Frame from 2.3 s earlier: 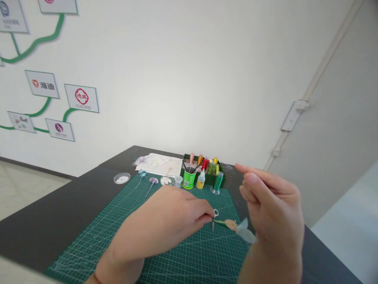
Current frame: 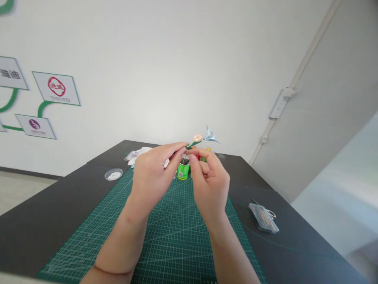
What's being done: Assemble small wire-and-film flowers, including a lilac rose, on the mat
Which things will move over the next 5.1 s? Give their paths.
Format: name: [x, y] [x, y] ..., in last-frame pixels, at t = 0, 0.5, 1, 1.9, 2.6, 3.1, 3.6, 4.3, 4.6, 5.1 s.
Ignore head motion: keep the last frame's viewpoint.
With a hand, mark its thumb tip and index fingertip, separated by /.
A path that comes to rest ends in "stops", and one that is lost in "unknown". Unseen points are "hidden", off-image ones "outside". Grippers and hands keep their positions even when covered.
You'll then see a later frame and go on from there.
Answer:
green-stemmed sprig with blue and peach flowers: [197, 141] [197, 144] [205, 162] [222, 201] [158, 122] [174, 127] [187, 136] [203, 145] [203, 145] [206, 164]
left hand: [181, 150]/[187, 145] [183, 151]/[189, 149] [193, 169]/[191, 181] [203, 197]/[202, 202] [153, 136]/[152, 128] [165, 139]/[166, 132] [180, 155]/[185, 143] [189, 153]/[195, 148] [191, 153]/[195, 150] [194, 166]/[196, 167]
right hand: [192, 157]/[185, 156] [192, 163]/[182, 164] [202, 168]/[190, 166] [216, 158]/[209, 155] [174, 158]/[168, 161] [164, 163]/[157, 177] [169, 157]/[164, 171] [203, 155]/[193, 151] [202, 161]/[197, 153] [220, 179]/[209, 182]

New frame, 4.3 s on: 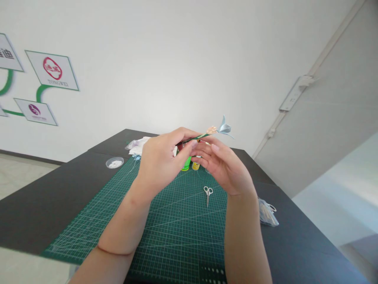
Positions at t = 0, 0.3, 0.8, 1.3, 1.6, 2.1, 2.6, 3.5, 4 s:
green-stemmed sprig with blue and peach flowers: [209, 133] [208, 134] [210, 155] [229, 198] [235, 190] [211, 139] [204, 134] [218, 181] [228, 156]
left hand: [193, 142]/[199, 138] [194, 143]/[199, 140] [197, 157]/[200, 158] [207, 189]/[208, 192] [212, 182]/[210, 184] [195, 145]/[200, 140] [191, 141]/[195, 134] [202, 177]/[202, 181] [210, 161]/[210, 160]
right hand: [208, 145]/[197, 140] [207, 152]/[201, 142] [228, 171]/[214, 174] [245, 148]/[236, 145] [226, 145]/[219, 149] [209, 161]/[203, 167] [211, 196]/[204, 202] [232, 150]/[222, 143] [221, 140]/[222, 167]

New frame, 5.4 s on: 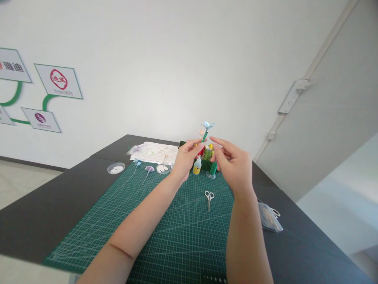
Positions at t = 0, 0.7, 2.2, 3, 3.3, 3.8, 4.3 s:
green-stemmed sprig with blue and peach flowers: [204, 136] [210, 135] [223, 191] [206, 151] [199, 144] [199, 145] [215, 175]
left hand: [206, 144]/[206, 140] [207, 147]/[209, 141] [211, 191]/[212, 195] [195, 157]/[199, 153] [190, 149]/[195, 146] [189, 149]/[194, 148] [203, 176]/[206, 180]
right hand: [213, 147]/[207, 139] [207, 150]/[200, 139] [232, 154]/[226, 152] unknown

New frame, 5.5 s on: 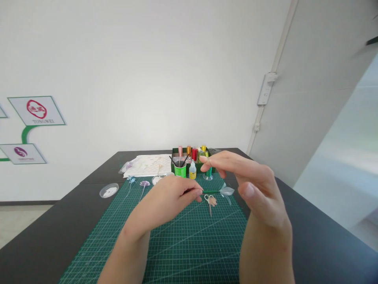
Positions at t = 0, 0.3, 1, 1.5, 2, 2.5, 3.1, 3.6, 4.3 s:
green-stemmed sprig with blue and peach flowers: [213, 195] [213, 195] [210, 188] [185, 152] [187, 148] [187, 146] [190, 152] [206, 179] [202, 180]
left hand: [200, 189]/[201, 204] [200, 194]/[204, 203] [196, 189]/[199, 192] [175, 159]/[179, 152] [181, 157]/[186, 155] [183, 156]/[186, 153] [181, 160]/[187, 156] [194, 181]/[200, 186] [189, 184]/[192, 185]
right hand: [238, 183]/[203, 160] [233, 161]/[205, 148] [213, 144]/[199, 158] [201, 157]/[195, 180] [201, 147]/[196, 146] [187, 153]/[182, 153] [191, 173]/[187, 182] [212, 169]/[204, 170] [198, 155]/[194, 156]

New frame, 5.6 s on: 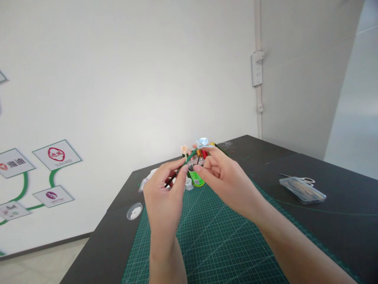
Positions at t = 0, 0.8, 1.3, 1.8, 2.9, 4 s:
green-stemmed sprig with blue and peach flowers: [191, 155] [210, 181] [227, 204] [202, 168] [198, 153] [203, 151]
left hand: [185, 166]/[187, 160] [202, 187]/[209, 184] [211, 208]/[219, 208] [191, 178]/[188, 163] [200, 160]/[198, 159] [203, 160]/[197, 157]
right hand: [194, 167]/[190, 155] [216, 174]/[216, 182] [210, 153]/[206, 155] [201, 167]/[207, 177] [199, 163]/[190, 155] [200, 158]/[201, 161]

